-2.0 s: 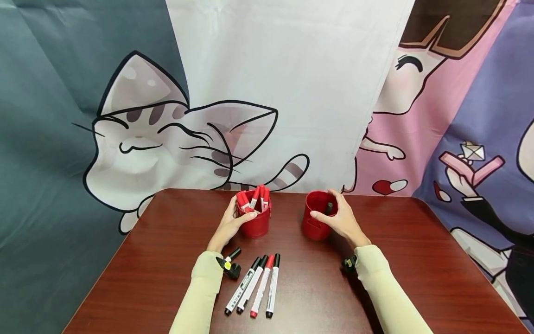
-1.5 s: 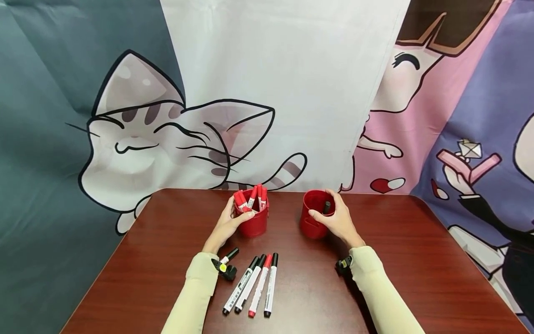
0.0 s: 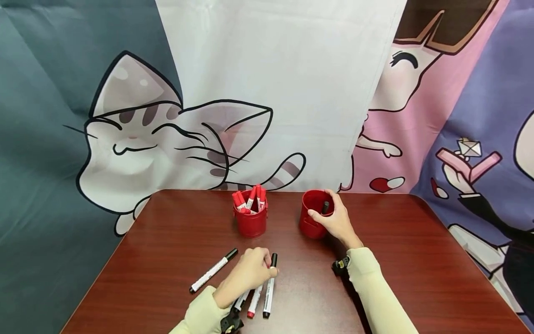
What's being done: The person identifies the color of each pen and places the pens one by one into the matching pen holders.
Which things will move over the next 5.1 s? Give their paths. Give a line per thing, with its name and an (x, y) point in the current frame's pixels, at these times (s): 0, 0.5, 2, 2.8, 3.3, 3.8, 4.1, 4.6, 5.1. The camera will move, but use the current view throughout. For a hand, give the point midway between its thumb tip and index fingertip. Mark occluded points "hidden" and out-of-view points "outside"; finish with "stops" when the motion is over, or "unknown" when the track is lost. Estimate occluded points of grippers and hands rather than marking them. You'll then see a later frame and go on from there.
white marker with black cap: (270, 286) (274, 286) (282, 238) (293, 200) (305, 186) (310, 185) (310, 189) (309, 198) (312, 202)
left hand: (272, 271) (274, 284) (283, 241) (296, 203) (306, 189) (311, 187) (312, 191) (312, 194) (315, 199)

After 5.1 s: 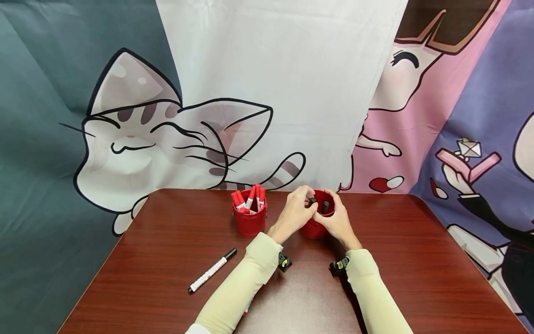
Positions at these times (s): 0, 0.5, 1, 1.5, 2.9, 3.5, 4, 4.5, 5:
left hand: (315, 199) (309, 201) (296, 205) (275, 191) (248, 205) stops
right hand: (319, 202) (318, 202) (319, 201) (320, 202) (320, 202) (324, 199) (308, 205) (272, 259) (264, 278)

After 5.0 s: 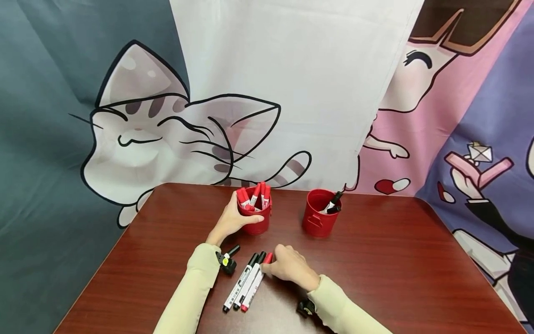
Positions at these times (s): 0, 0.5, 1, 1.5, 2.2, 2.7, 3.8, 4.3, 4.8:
white marker with red cap: (257, 282) (284, 278) (282, 268) (277, 241) (267, 192) (258, 189) (256, 197) (256, 201) (257, 203)
right hand: (266, 273) (277, 267) (277, 254) (273, 228) (265, 183) (255, 180) (257, 195) (263, 199) (309, 192)

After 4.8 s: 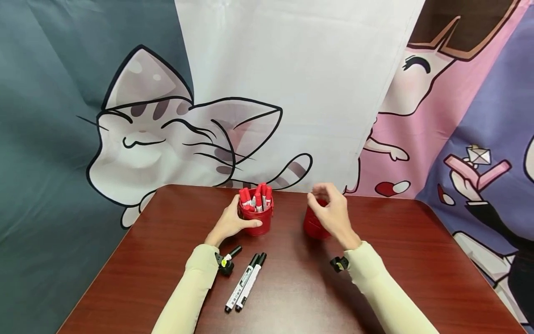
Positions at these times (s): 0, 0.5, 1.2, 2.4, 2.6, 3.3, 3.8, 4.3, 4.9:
white marker with black cap: (232, 255) (232, 255) (232, 255) (221, 265) (220, 265) (223, 263) (225, 249) (227, 231) (238, 225)
left hand: (253, 209) (250, 209) (238, 225) (225, 263) (224, 265) (222, 264) (225, 249) (224, 232) (237, 224)
right hand: (311, 193) (339, 191) (331, 201) (327, 205) stops

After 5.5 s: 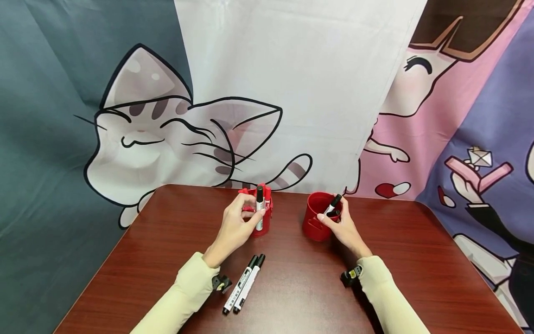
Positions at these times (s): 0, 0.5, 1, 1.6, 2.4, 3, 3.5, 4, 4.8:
white marker with black cap: (259, 208) (284, 196) (305, 185) (318, 192) (320, 205) (327, 208) stops
left hand: (260, 209) (285, 195) (307, 185) (319, 190) (320, 203) (318, 205) (305, 205) (285, 215) (257, 243)

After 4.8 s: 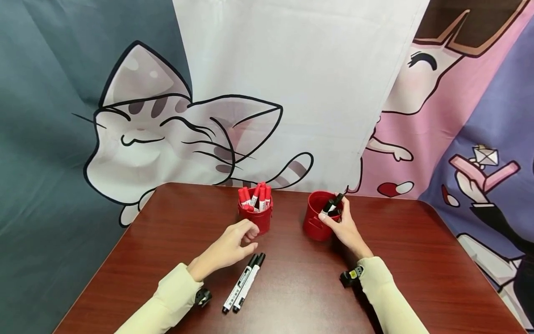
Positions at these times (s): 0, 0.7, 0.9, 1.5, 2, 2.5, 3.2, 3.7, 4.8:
white marker with black cap: (239, 283) (239, 283) (239, 283) (239, 282) (230, 281) (230, 268) (231, 241) (231, 233) (267, 209)
left hand: (257, 242) (242, 264) (240, 269) (247, 274) (243, 276) (243, 263) (237, 235) (237, 228) (276, 202)

